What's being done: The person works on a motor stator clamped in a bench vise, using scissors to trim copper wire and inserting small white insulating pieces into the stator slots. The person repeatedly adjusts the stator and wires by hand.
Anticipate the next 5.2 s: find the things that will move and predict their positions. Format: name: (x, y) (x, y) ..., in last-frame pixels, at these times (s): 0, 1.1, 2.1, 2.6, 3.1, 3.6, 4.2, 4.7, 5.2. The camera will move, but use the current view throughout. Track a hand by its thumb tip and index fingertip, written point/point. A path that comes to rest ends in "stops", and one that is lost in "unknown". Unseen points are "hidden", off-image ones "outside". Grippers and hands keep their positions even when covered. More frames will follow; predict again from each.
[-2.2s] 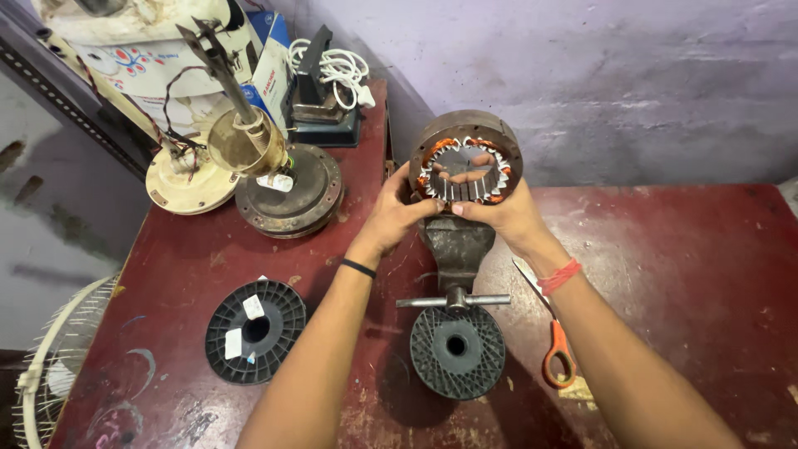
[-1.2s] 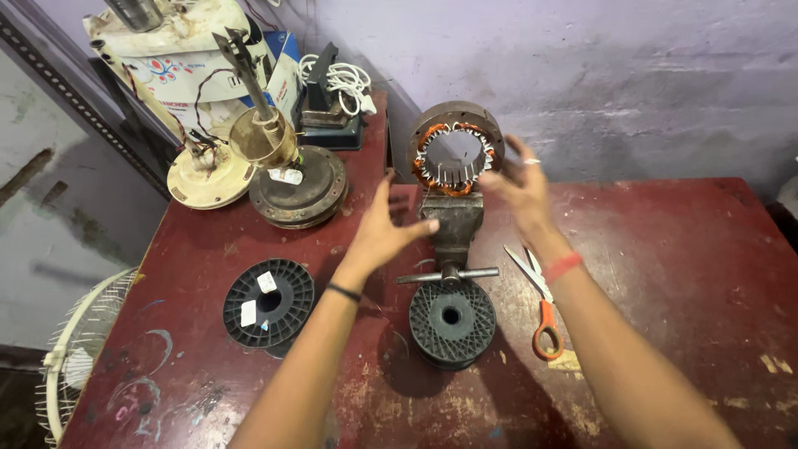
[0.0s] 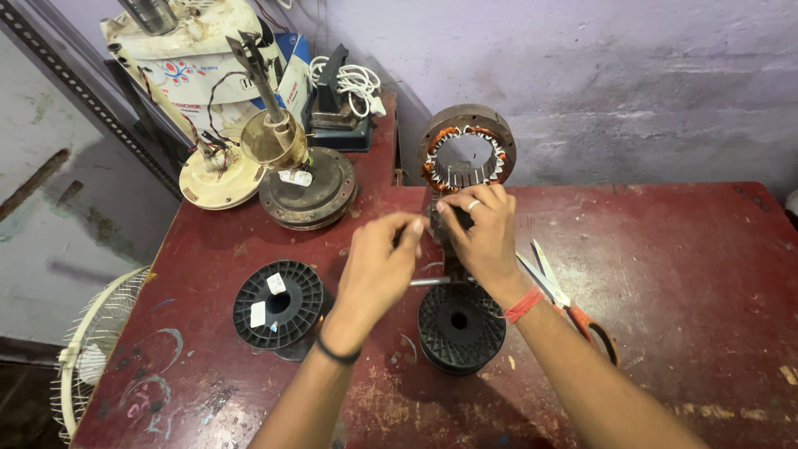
left hand: (419, 224)/(423, 225) (450, 163)/(443, 175) (460, 184)/(442, 182) (454, 184)/(450, 169) (451, 186)/(457, 175) (446, 187)/(450, 176) (454, 193)/(454, 177) (447, 186)/(440, 177) (444, 189)/(436, 182)
right hand: (439, 207)/(444, 203) (550, 94)/(470, 131) (510, 82)/(465, 123) (501, 101)/(468, 127) (466, 157)/(460, 147) (463, 158)/(458, 150) (462, 159)/(455, 151) (455, 152)/(448, 153) (453, 155)/(449, 156)

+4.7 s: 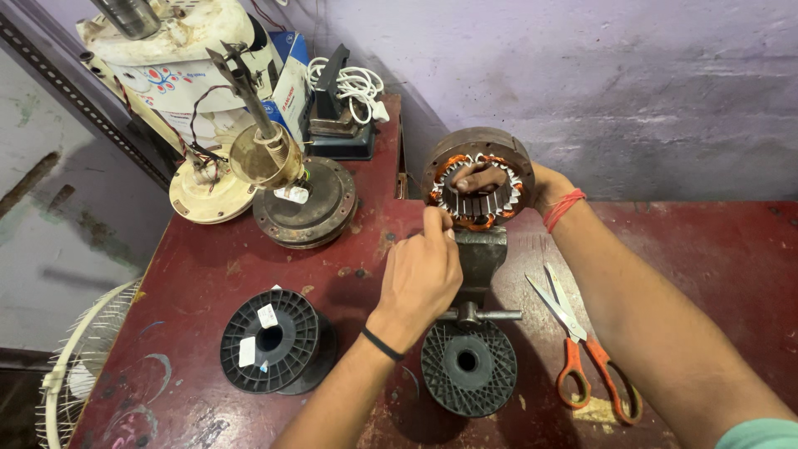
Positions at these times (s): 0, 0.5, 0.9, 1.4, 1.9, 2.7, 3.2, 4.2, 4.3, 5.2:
left hand: (452, 232)/(444, 222) (450, 234)/(441, 227) (449, 238)/(438, 232) (454, 227)/(415, 183) (457, 223)/(445, 165) (452, 221)/(446, 177) stops
right hand: (462, 185)/(455, 184) (460, 188)/(455, 188) (455, 186)/(452, 188) (462, 189)/(454, 188) (469, 193)/(457, 183) (554, 167)/(515, 151) (466, 221)/(484, 183) (465, 227)/(481, 174) (465, 227)/(479, 176) (552, 253)/(553, 224)

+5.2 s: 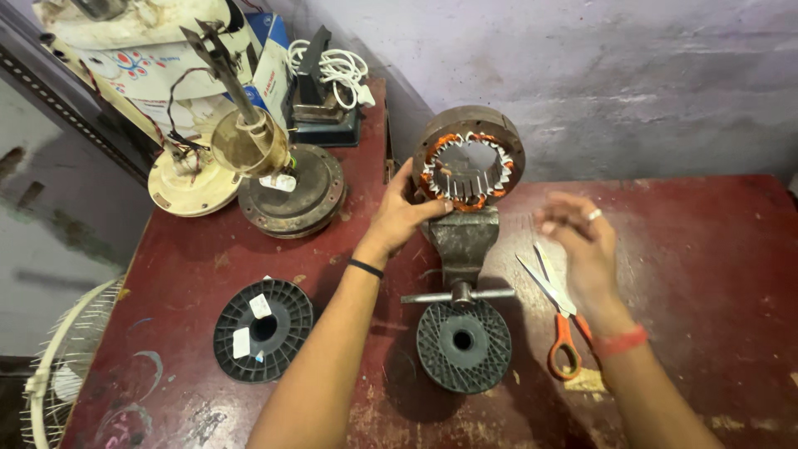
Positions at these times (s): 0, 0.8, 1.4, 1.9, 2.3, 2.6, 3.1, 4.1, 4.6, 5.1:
orange-handled scissors: (566, 313) (563, 325) (556, 334) (598, 301) (707, 241) (553, 179) (477, 158) (467, 156) (467, 158) (533, 229)
right hand: (548, 229)/(547, 200) (546, 303)/(561, 300) (569, 314)/(544, 295) (608, 306)/(598, 297) (667, 231)/(668, 242) (517, 173)/(505, 174) (460, 158)/(479, 167) (458, 154)/(480, 164) (460, 156)/(479, 165) (499, 205)/(489, 200)

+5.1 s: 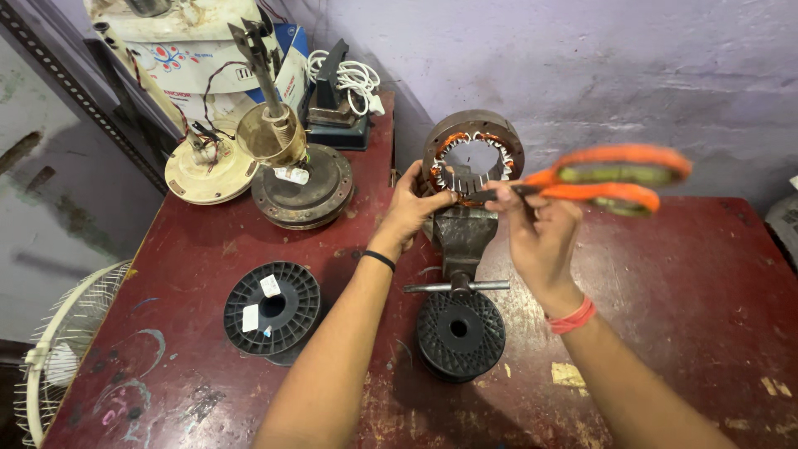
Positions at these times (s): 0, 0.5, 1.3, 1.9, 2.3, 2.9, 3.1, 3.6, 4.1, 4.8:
orange-handled scissors: (536, 190) (619, 238) (545, 265) stops
left hand: (455, 196)/(443, 166) (455, 201)/(445, 170) (451, 202)/(445, 163) (451, 200)/(444, 163) (455, 205)/(439, 158) (432, 299)/(427, 282) (429, 319)/(428, 313) (435, 198)/(438, 213) (461, 190)/(459, 192) (462, 178)/(461, 193)
right hand: (503, 187)/(493, 184) (590, 243)/(589, 245) (528, 211)/(563, 169) (461, 198)/(474, 152) (466, 199)/(478, 155) (451, 238)/(449, 218) (448, 232)/(449, 220) (460, 210)/(461, 205) (486, 200)/(487, 198) (546, 98)/(473, 142)

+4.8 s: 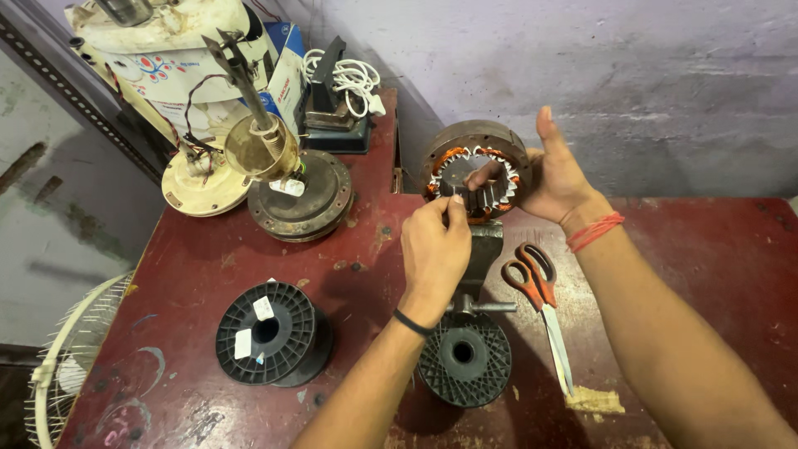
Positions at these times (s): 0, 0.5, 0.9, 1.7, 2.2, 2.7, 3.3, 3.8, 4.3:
left hand: (459, 198)/(460, 212) (464, 222)/(458, 218) (461, 218)/(455, 215) (438, 217)/(436, 224) (441, 224)/(436, 235) (449, 224)/(441, 244) (447, 237)/(438, 257) (447, 225)/(407, 189) (455, 209)/(444, 165)
right hand: (554, 106)/(473, 153) (504, 123)/(479, 149) (471, 181)/(465, 174) (468, 184)/(462, 176) (460, 178)/(460, 172) (456, 178)/(450, 179) (457, 178)/(451, 180) (458, 179)/(454, 181) (500, 146)/(471, 153)

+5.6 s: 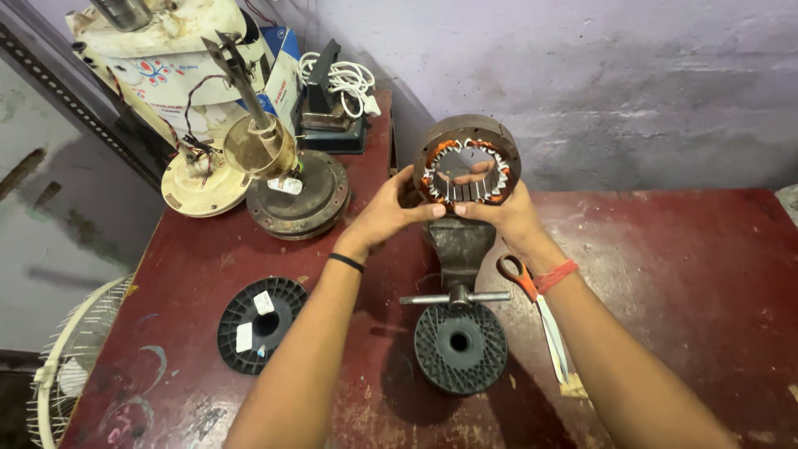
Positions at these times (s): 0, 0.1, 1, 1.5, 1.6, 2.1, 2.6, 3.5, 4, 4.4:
orange-handled scissors: (540, 302) (540, 302) (540, 302) (540, 302) (540, 302) (538, 310) (554, 331) (554, 331) (543, 332) (619, 385)
black wire spool with white labels: (264, 326) (264, 326) (276, 338) (329, 347) stops
white insulating paper sheet: (267, 287) (267, 287) (267, 287) (267, 287) (267, 296) (242, 272) (476, 284) (473, 293) (439, 281) (411, 261)
left hand: (440, 209)/(433, 167) (422, 202)/(412, 162) (231, 312)/(261, 308) (270, 314)/(247, 290) (269, 310)/(253, 290) (232, 272)/(232, 263) (465, 265)/(462, 259) (475, 305)/(490, 303) (443, 296)/(451, 254) (422, 275)/(423, 269)
right hand: (461, 211)/(473, 168) (463, 212)/(475, 163) (576, 306)/(576, 303) (569, 302)/(569, 302) (562, 305)/(564, 304) (533, 343)/(557, 345) (524, 316)/(518, 295) (540, 285)/(529, 272) (560, 344)/(552, 324) (613, 386)/(639, 398)

